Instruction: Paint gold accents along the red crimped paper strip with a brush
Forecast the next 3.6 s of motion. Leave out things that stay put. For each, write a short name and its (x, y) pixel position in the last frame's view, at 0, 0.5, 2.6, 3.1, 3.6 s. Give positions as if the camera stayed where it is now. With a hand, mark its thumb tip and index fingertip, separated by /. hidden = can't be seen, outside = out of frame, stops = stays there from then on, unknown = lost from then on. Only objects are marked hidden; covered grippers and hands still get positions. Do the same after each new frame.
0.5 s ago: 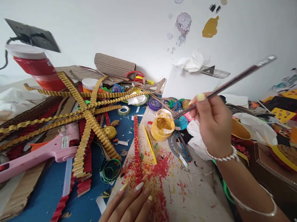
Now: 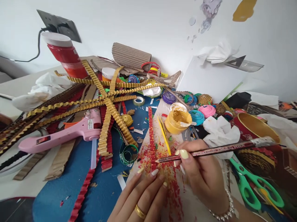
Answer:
long paint-stained dark red brush: (216, 150) (212, 157) (214, 154) (215, 157) (213, 158)
right hand: (183, 152)/(179, 158) (180, 157)/(174, 160) (184, 156)/(179, 157) (186, 158)/(183, 160) (182, 161)/(177, 166)

